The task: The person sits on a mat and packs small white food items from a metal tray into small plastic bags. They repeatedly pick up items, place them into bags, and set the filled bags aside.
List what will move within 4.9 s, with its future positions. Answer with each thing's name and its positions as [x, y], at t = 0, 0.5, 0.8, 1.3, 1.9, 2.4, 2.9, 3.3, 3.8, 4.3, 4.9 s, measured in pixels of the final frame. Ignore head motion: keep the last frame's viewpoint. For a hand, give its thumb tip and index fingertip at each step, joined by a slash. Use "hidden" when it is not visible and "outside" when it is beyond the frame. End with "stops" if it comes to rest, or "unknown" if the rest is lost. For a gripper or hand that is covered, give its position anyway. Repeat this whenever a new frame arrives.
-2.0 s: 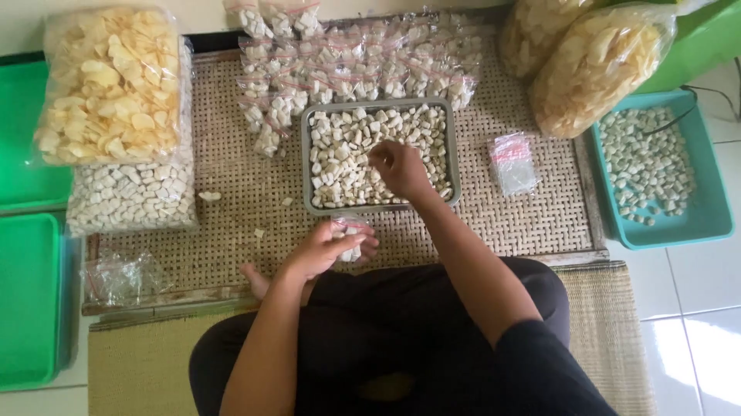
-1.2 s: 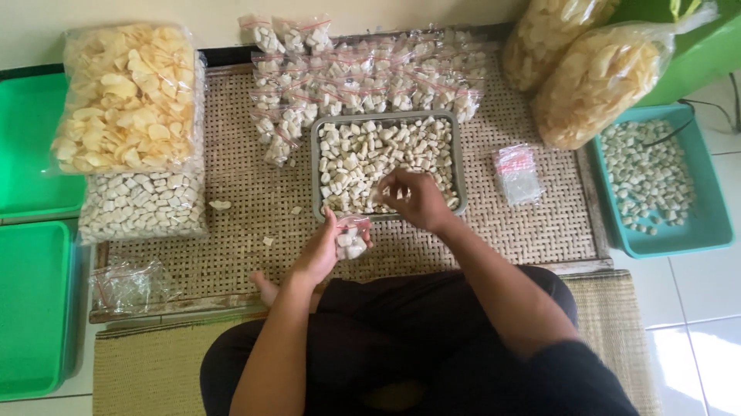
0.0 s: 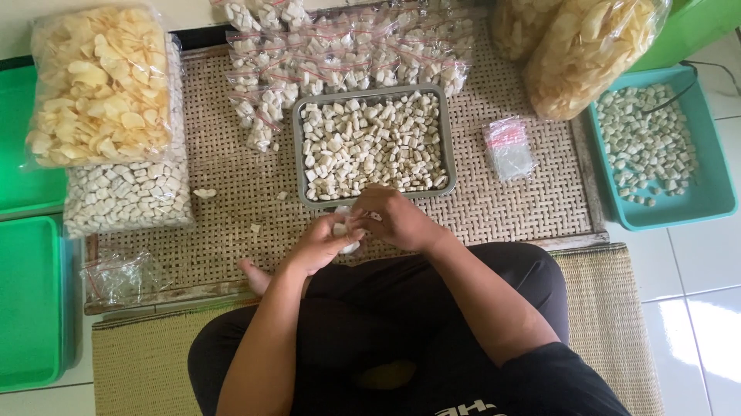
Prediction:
small zip bag of white pieces: [345, 235] [344, 239] [338, 229] [327, 219] [319, 215] [321, 216] [321, 217] [331, 227] stops
left hand: [370, 235]/[366, 230] [363, 239]/[365, 239] [354, 226]/[360, 227] [301, 189]/[350, 207] [293, 186]/[335, 197] [297, 188]/[337, 195] [298, 188]/[337, 199] [322, 195]/[356, 219] [312, 197]/[350, 215] [325, 182]/[350, 224] [323, 204]/[341, 205]
right hand: [352, 225]/[354, 225] [359, 215]/[358, 214] [378, 134]/[375, 131] [370, 125]/[364, 122] [409, 170]/[402, 159] [398, 173]/[392, 167] [391, 167]/[387, 164] [336, 209]/[333, 202] [326, 216]/[324, 209] stops

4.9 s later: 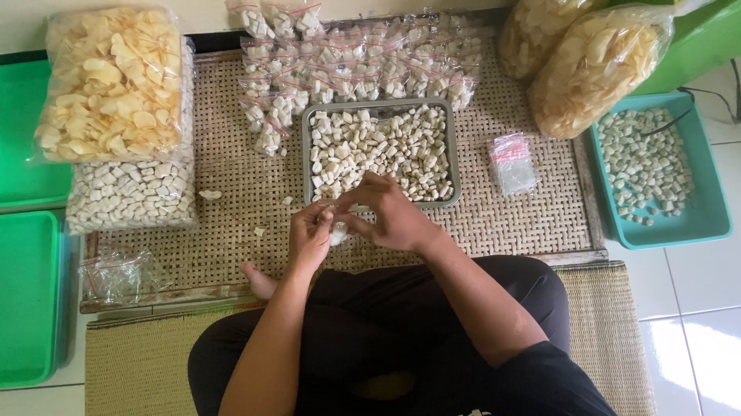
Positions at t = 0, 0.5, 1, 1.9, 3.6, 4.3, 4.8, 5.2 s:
small zip bag of white pieces: [337, 230] [339, 231] [340, 226] [344, 226] [352, 10] [325, 19] [317, 22] [317, 22]
left hand: [332, 207]/[349, 210] [347, 217]/[348, 217] [336, 206]/[341, 200] [339, 208]/[336, 208] unknown
right hand: [337, 217]/[339, 212] [343, 216]/[338, 211] [340, 209]/[342, 204] [345, 212]/[346, 203] outside/[365, 4] [341, 9]/[341, 4] [367, 45]/[374, 34] [511, 181]/[512, 162]

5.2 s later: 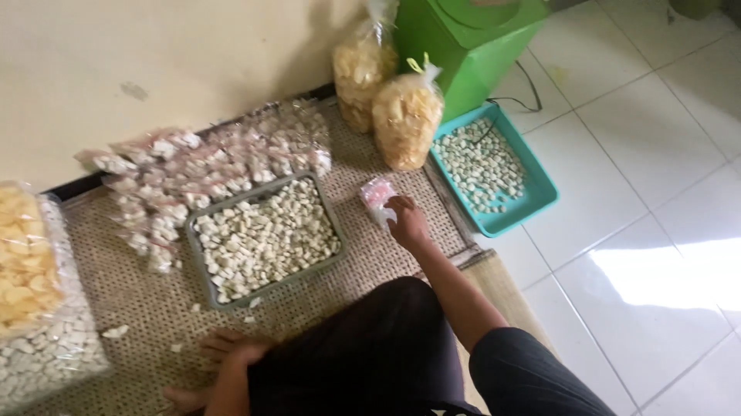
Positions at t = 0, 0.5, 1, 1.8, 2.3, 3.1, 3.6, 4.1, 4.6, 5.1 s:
empty clear zip bag: hidden [386, 210] [392, 215] [348, 305] [245, 327] [246, 311] [256, 310] [245, 312] [243, 312] [240, 307]
left hand: [236, 331]/[213, 330] [352, 294]/[352, 329] [429, 271]/[417, 281] [322, 315]/[331, 314] [249, 337]/[246, 324] [261, 313]/[260, 309] [251, 320]/[254, 317] [245, 311]/[244, 309] stops
right hand: [390, 220]/[384, 205] [403, 236]/[395, 210] [400, 227]/[403, 222] [366, 294]/[362, 292] [247, 335]/[246, 325] [253, 305]/[257, 309] [261, 298]/[264, 305] [247, 319]/[247, 312] [247, 317]/[245, 318] [247, 329]/[246, 314]

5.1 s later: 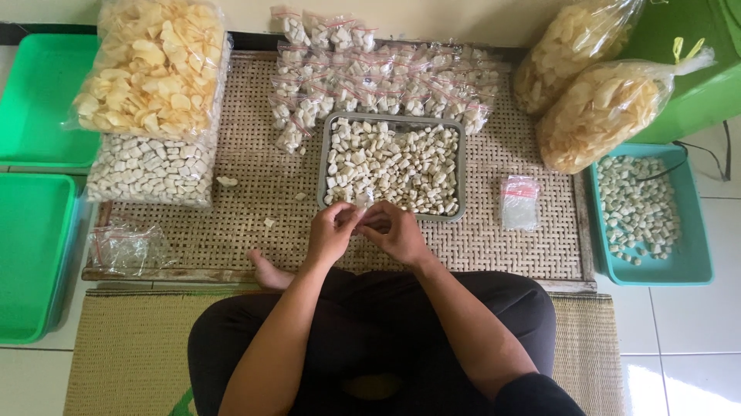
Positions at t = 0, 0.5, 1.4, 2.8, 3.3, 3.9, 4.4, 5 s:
right hand: [360, 230]/[364, 217] [365, 231]/[365, 223] [360, 235]/[363, 225] [362, 227]/[362, 226] [366, 223]/[362, 221] [371, 215]/[368, 218] [372, 213]/[367, 216] [378, 210]/[371, 216]

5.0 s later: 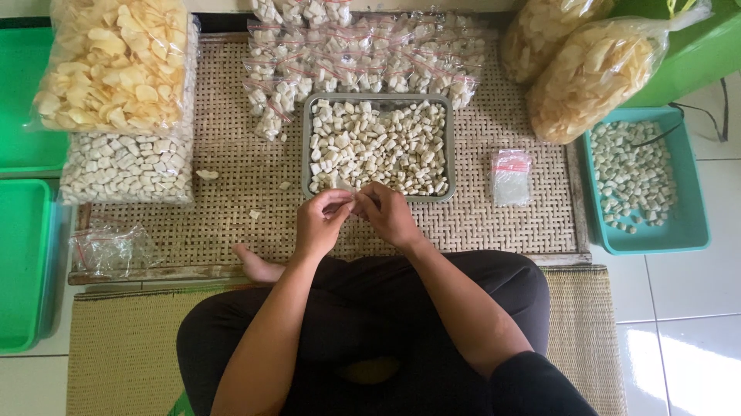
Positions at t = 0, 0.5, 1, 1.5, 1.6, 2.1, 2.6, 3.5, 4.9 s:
empty clear zip bag: [346, 192] [347, 199] [350, 204] [349, 207] [349, 207] [348, 210] [347, 202] stops
left hand: [351, 205]/[349, 193] [348, 202]/[341, 193] [346, 207]/[342, 195] [343, 204]/[344, 194] [342, 205]/[344, 194] [345, 204]/[346, 202] [343, 201]/[347, 203] [347, 207]/[347, 212] [345, 205]/[348, 203]
right hand: [363, 195]/[357, 202] [354, 205]/[350, 203] [352, 211]/[349, 212] [355, 206]/[351, 205] [353, 207]/[351, 206] [352, 206]/[351, 201] [351, 211]/[353, 195] [359, 209]/[363, 199] [355, 205]/[359, 194]

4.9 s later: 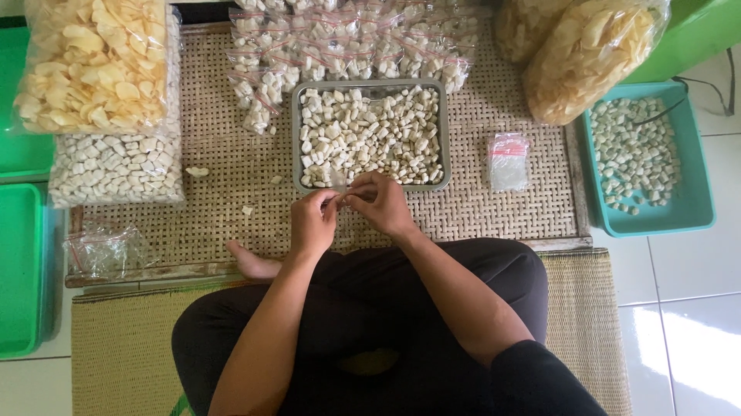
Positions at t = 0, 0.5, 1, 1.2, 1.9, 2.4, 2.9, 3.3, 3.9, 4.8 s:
right hand: [346, 198]/[350, 186] [347, 197]/[348, 189] [348, 195]/[345, 194] stops

